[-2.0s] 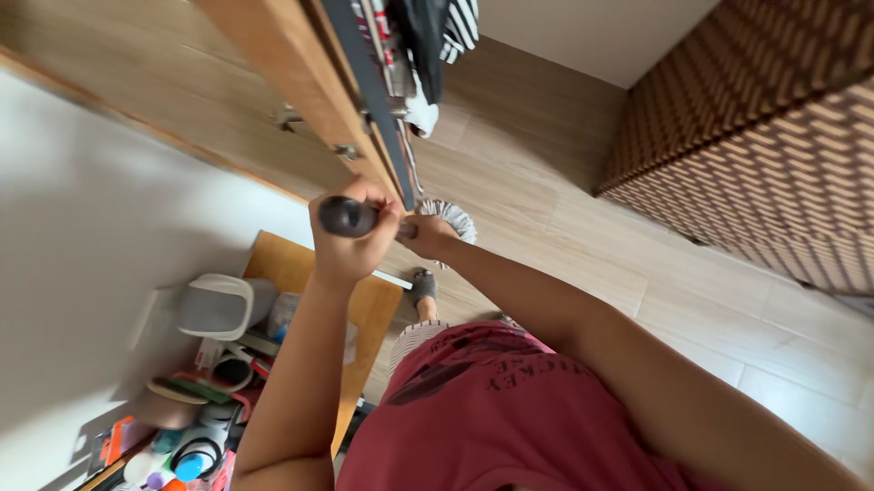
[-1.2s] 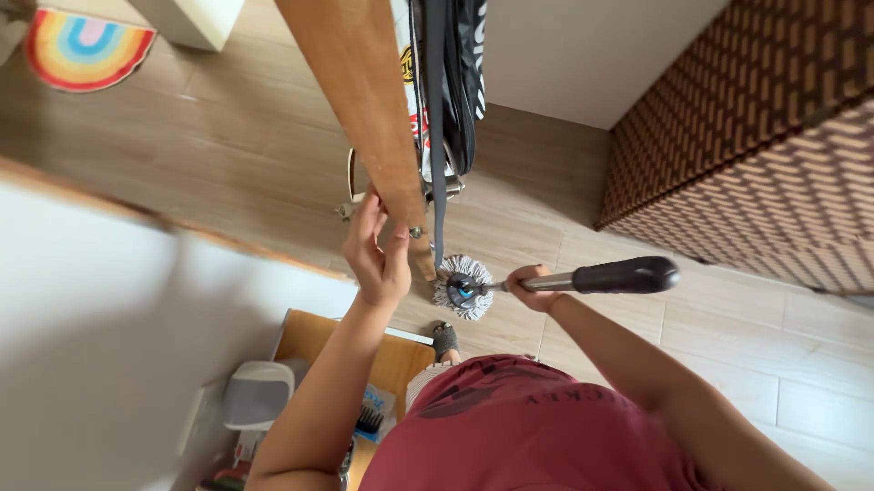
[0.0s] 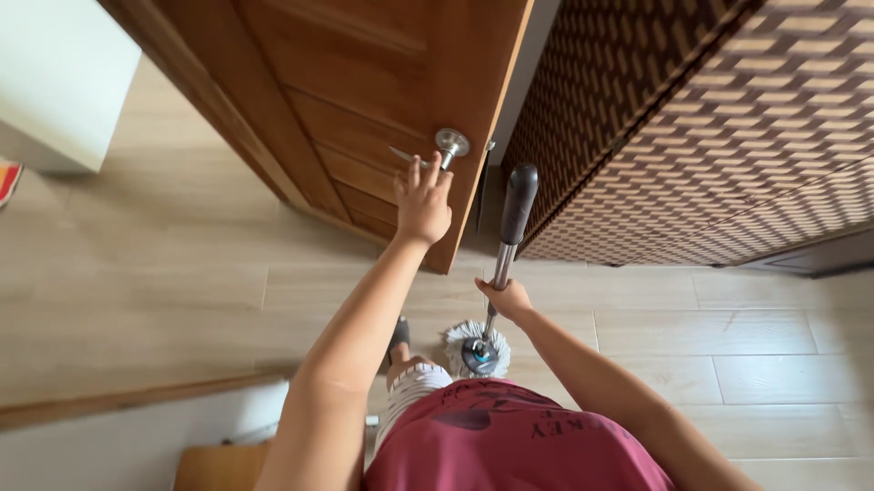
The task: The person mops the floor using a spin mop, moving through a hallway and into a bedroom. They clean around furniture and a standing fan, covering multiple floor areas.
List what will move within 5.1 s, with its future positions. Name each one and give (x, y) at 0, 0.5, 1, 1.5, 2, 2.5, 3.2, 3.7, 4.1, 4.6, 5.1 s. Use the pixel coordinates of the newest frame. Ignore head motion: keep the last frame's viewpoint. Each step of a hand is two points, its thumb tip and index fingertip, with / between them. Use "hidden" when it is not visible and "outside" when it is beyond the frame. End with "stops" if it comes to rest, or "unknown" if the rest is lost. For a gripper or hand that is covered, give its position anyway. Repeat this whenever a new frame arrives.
spin mop with dark grip and white string head: (498, 286) (496, 257) (484, 260) (489, 279) (431, 286) (392, 284) (357, 192) (346, 251) (338, 357) (340, 343) (312, 205)
wooden panel door with lever handle: (369, 123) (375, 81) (372, 22) (425, 96) stops
left hand: (441, 207)/(450, 176) (460, 154)/(474, 140) (479, 122)/(491, 104) (477, 176)/(508, 145) (404, 283)/(401, 274) (352, 278)/(346, 269) (295, 183)/(287, 179) (276, 246)/(273, 238) (273, 333)/(270, 328) (278, 297)/(282, 297) (241, 174)/(235, 172)
right hand: (476, 286)/(486, 298) (475, 258)/(485, 274) (469, 250)/(480, 266) (475, 267)/(478, 289) (448, 291)/(454, 302) (419, 289)/(423, 291) (373, 202)/(382, 203) (373, 270)/(375, 258) (363, 376)/(366, 368) (366, 348)/(373, 357) (339, 210)/(343, 216)

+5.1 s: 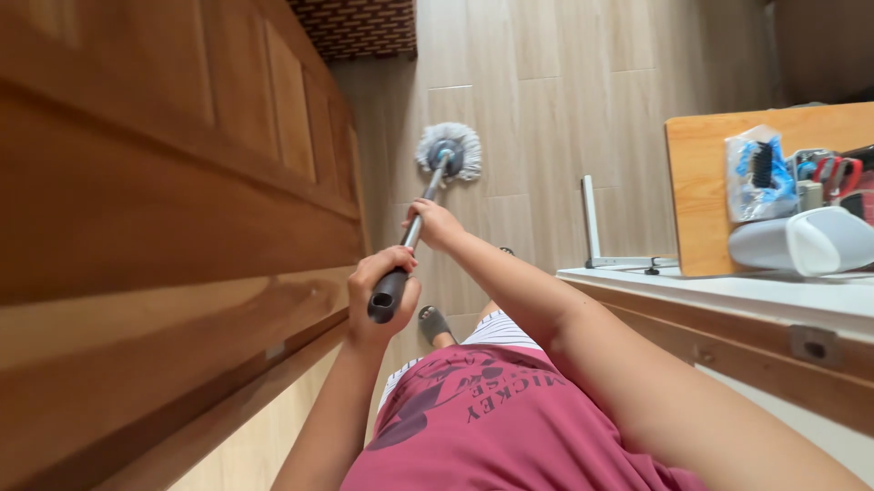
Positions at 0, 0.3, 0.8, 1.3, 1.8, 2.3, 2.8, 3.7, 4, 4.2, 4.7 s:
spin mop with dark grip and white string head: (419, 217) (381, 228) (490, 135) (628, 119) (608, 121) (613, 131) (627, 106) (637, 102) (608, 90) (591, 113) (631, 171)
left hand: (406, 279)/(411, 277) (374, 280)/(369, 284) (502, 163)/(506, 154) (623, 112)/(633, 102) (576, 86)/(585, 77) (569, 96)/(574, 88) (598, 61)/(607, 55) (595, 82)/(606, 73) (561, 64)/(571, 55) (547, 75)/(558, 67) (626, 144)/(635, 138)
right hand: (401, 222)/(408, 217) (372, 239)/(369, 232) (473, 158)/(472, 150) (603, 148)/(607, 140) (580, 152)/(585, 152) (575, 156)/(582, 162) (603, 128)/(606, 133) (625, 107)/(641, 126) (593, 91)/(587, 99) (563, 123)/(568, 130) (609, 188)/(618, 190)

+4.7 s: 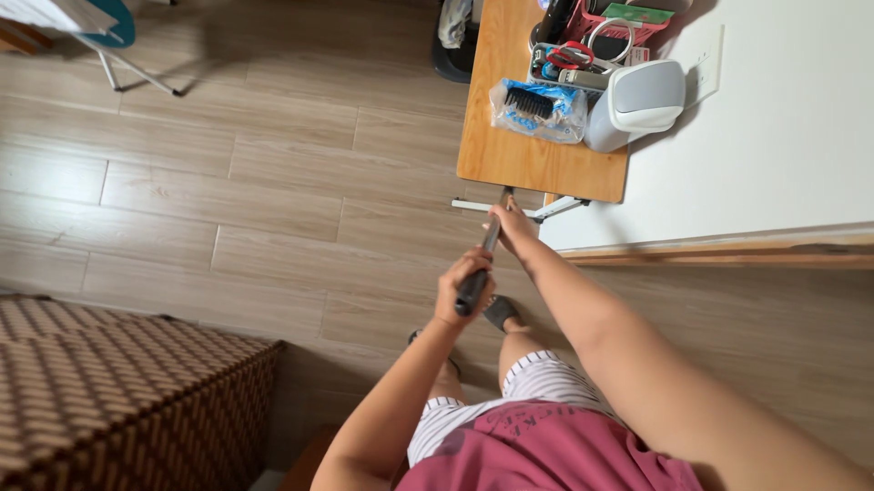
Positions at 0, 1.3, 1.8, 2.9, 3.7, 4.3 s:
spin mop with dark grip and white string head: (493, 232) (535, 437) (579, 374) outside (684, 406) outside
left hand: (491, 277)/(489, 271) outside (699, 437)/(703, 442) outside (826, 485)/(826, 490) outside
right hand: (487, 228)/(489, 216) (512, 411)/(497, 413) (551, 347)/(545, 350) outside (632, 378)/(631, 373) (652, 453)/(655, 451)

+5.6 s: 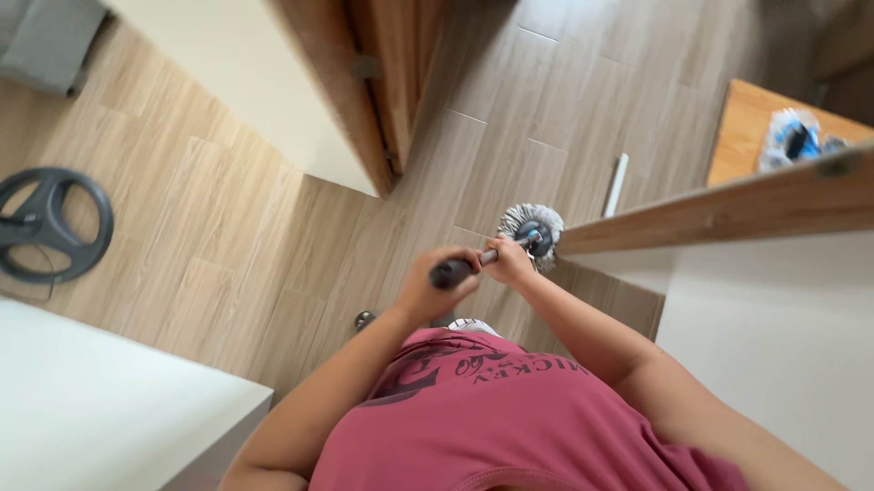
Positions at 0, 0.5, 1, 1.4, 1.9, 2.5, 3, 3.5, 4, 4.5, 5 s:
spin mop with dark grip and white string head: (492, 255) (310, 237) (135, 240) (40, 198) outside (41, 157) (66, 162) (99, 170) (3, 143) (169, 220) (329, 261)
black standing fan with blue blades: (20, 226) (20, 226) (20, 226) (20, 226) (20, 226) outside outside outside stops
left hand: (473, 280)/(476, 272) (249, 247)/(245, 238) (15, 244)/(10, 231) outside outside outside outside (32, 258)/(33, 260) outside (45, 251)/(33, 241) (250, 288)/(245, 282)
right hand: (485, 261)/(488, 258) (335, 243)/(341, 243) (183, 246)/(201, 243) (114, 212)/(126, 206) outside (35, 176)/(49, 169) (53, 177)/(68, 173) (86, 173)/(99, 174) (112, 183)/(123, 188) (217, 222)/(228, 232) (328, 268)/(344, 251)

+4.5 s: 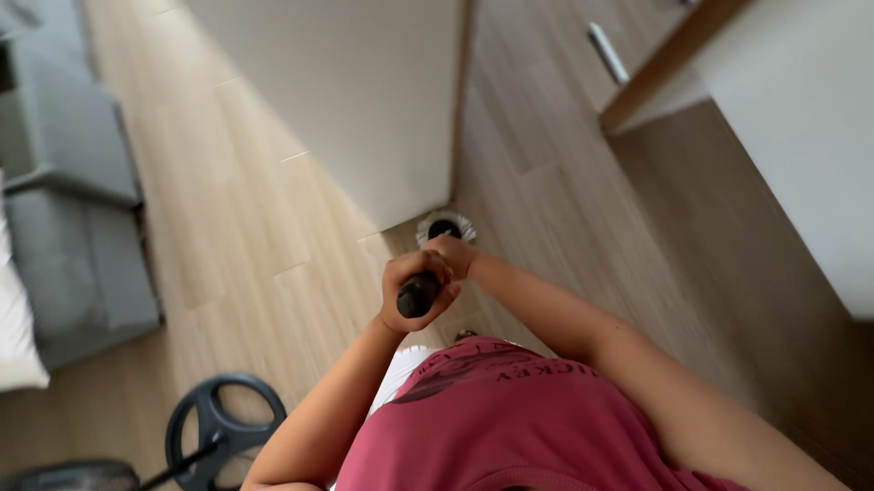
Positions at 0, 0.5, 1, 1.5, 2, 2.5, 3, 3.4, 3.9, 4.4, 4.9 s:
spin mop with dark grip and white string head: (434, 259) (540, 214) (598, 143) (731, 102) (816, 118) (838, 96) (764, 143) (664, 202) (529, 279) (503, 291) (594, 239)
left hand: (458, 285)/(441, 287) (544, 248)/(534, 248) (616, 159)/(613, 157) (769, 107)/(786, 95) outside outside (791, 176)/(793, 166) (703, 233)/(706, 228) (576, 324)/(577, 320) (578, 316)/(579, 329) (721, 241)/(695, 252)
right hand: (423, 267)/(434, 270) (514, 243)/(516, 220) (555, 179)/(556, 167) (672, 129)/(681, 134) (750, 159)/(751, 167) (780, 133)/(772, 132) (742, 176)/(729, 148) (627, 222)/(621, 204) (497, 297)/(485, 281) (482, 303)/(467, 305) (558, 270)/(555, 259)

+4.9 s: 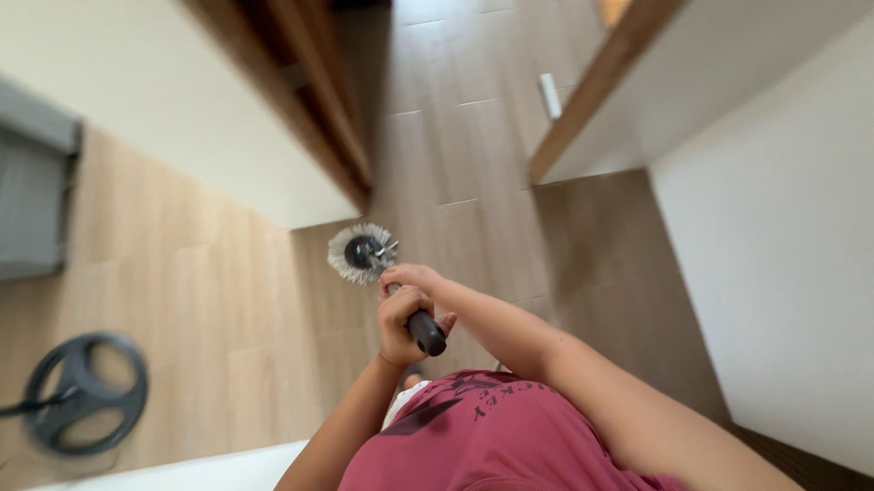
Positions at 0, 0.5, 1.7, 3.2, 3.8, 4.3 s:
spin mop with dark grip and white string head: (392, 284) (605, 260) (508, 306) (492, 390) (716, 355) (704, 375)
left hand: (452, 314)/(427, 320) (679, 312)/(646, 308) (494, 358)/(492, 352) (543, 459)/(529, 460) (792, 457)/(761, 426) (684, 399)/(688, 397)
right hand: (389, 306)/(388, 295) (567, 280)/(573, 273) (491, 310)/(486, 297) (470, 374)/(466, 363) (673, 353)/(666, 328) outside

